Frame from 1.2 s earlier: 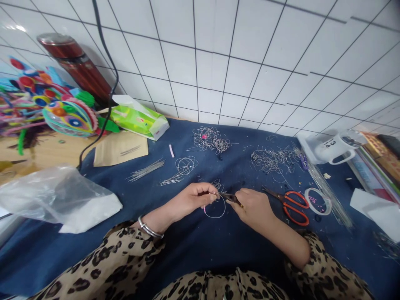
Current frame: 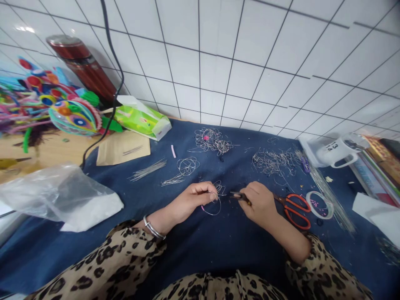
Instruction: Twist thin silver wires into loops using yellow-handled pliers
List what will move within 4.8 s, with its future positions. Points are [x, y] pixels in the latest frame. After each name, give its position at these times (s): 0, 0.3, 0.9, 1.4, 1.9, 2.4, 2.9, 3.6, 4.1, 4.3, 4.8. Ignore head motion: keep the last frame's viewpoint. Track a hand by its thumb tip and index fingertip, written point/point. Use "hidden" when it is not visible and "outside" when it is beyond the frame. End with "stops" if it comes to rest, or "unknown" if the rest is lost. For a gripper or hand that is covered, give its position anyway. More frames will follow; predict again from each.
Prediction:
yellow-handled pliers: [241, 197] [233, 201] [235, 201] [234, 208] [229, 213] [230, 211] [229, 210] [224, 215] [239, 201] [240, 201] [237, 197]
silver wire loop with pink bead: [211, 204] [213, 209] [212, 208] [212, 210] [213, 209] [212, 206] [212, 206] [213, 211] [217, 213] [218, 215] [214, 211]
left hand: [217, 196]/[216, 200] [218, 200]/[217, 204] [217, 197]/[216, 201] [220, 198]/[218, 203] [220, 197]/[218, 203] [218, 193]/[217, 200] [217, 193]/[216, 200] [218, 198]/[218, 203] [222, 202]/[225, 204] [222, 202]/[224, 206] [219, 199]/[221, 206]
right hand: [240, 197]/[241, 198] [236, 201]/[238, 203] [237, 202]/[240, 203] [230, 208]/[227, 206] [233, 209]/[224, 201] [234, 208]/[228, 202] [228, 212]/[224, 200] [226, 214]/[222, 206] [230, 204]/[228, 205] [230, 204]/[229, 204] [234, 202]/[234, 202]

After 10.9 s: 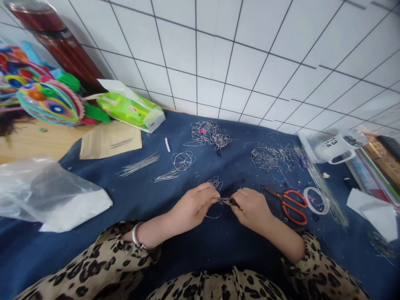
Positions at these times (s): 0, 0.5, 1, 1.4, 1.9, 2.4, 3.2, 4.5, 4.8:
yellow-handled pliers: [231, 202] [231, 202] [231, 202] [232, 201] [241, 206] [245, 202] [243, 200] [238, 193] [246, 186]
silver wire loop with pink bead: [214, 208] [212, 211] [212, 211] [214, 209] [218, 204] [220, 203] [221, 208] [225, 211] [223, 208]
left hand: [214, 199]/[220, 202] [214, 200]/[220, 204] [214, 201]/[220, 205] [215, 200]/[221, 202] [215, 200]/[222, 199] [217, 205]/[225, 202] [219, 207]/[226, 205] [225, 208]/[224, 211] [222, 201]/[222, 203]
right hand: [232, 202]/[236, 205] [235, 203]/[238, 205] [235, 203]/[238, 207] [236, 202]/[238, 204] [234, 207]/[231, 199] [234, 205]/[230, 203] [233, 204]/[231, 205] [230, 200]/[231, 203] [241, 189]/[234, 192]

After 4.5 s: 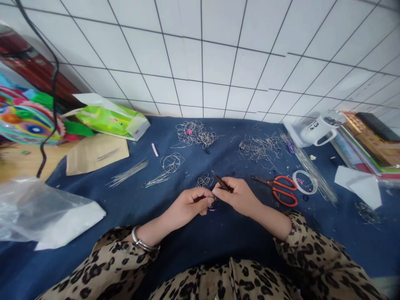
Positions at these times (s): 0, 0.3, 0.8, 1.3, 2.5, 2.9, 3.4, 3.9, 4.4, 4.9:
yellow-handled pliers: [223, 184] [230, 176] [233, 178] [219, 190] [229, 182] [228, 186] [225, 189] [229, 187] [230, 187] [227, 189]
silver wire loop with pink bead: [213, 203] [211, 200] [209, 194] [211, 201] [213, 197] [214, 200] [213, 202] [213, 199] [214, 203] [212, 205]
left hand: [213, 199]/[213, 203] [209, 194]/[210, 196] [206, 186]/[208, 188] [210, 191]/[212, 199] [212, 205]/[215, 198] [212, 207]/[216, 203] [214, 209]/[213, 205] [209, 195]/[215, 199] [212, 203]/[216, 198] [209, 198]/[214, 198]
right hand: [216, 191]/[218, 194] [225, 180]/[220, 184] [223, 184]/[220, 183] [212, 199]/[211, 189] [218, 188]/[222, 193] [218, 192]/[222, 195] [216, 195]/[221, 198] stops

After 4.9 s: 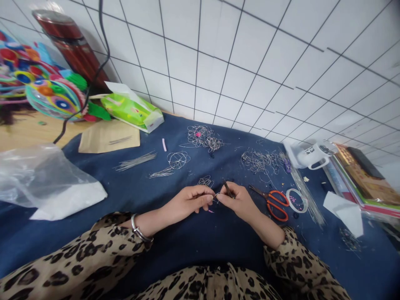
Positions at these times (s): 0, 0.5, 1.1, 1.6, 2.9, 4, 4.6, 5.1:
yellow-handled pliers: [229, 192] [232, 190] [231, 192] [229, 192] [237, 184] [234, 188] [222, 197] [222, 197]
silver wire loop with pink bead: [213, 204] [214, 206] [214, 204] [213, 205] [212, 204] [211, 201] [208, 199] [207, 199]
left hand: [213, 197]/[216, 198] [211, 193]/[214, 200] [213, 194]/[215, 200] [213, 196]/[215, 202] [211, 191]/[209, 197] [209, 189]/[208, 194] [208, 191]/[208, 196] [207, 191]/[208, 195]
right hand: [220, 195]/[224, 200] [221, 193]/[224, 197] [221, 194]/[223, 199] [220, 195]/[222, 200] [227, 188]/[224, 191] [225, 189]/[227, 194] [224, 202]/[229, 202] [223, 202]/[229, 202]

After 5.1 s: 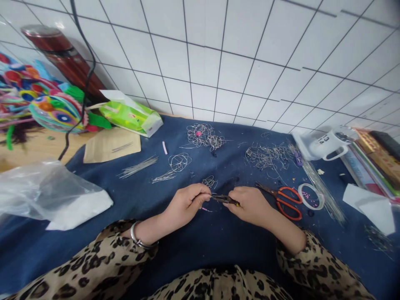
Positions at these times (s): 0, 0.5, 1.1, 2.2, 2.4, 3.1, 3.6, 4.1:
yellow-handled pliers: [226, 199] [226, 199] [226, 200] [226, 200] [233, 193] [230, 197] [231, 193] [228, 193]
silver wire loop with pink bead: [209, 203] [209, 202] [210, 202] [211, 203] [213, 205] [213, 211] [211, 197] [213, 194]
left hand: [208, 195]/[210, 198] [208, 196]/[210, 199] [207, 198]/[210, 200] [209, 196]/[209, 202] [209, 194]/[209, 200] [213, 201]/[211, 207] [207, 190]/[207, 194] [206, 195]/[207, 195]
right hand: [227, 204]/[234, 204] [227, 205]/[234, 204] [226, 205]/[234, 206] [225, 206]/[234, 207] [226, 201]/[230, 203] [221, 202]/[224, 205] [227, 198]/[235, 201] [231, 196]/[237, 198]

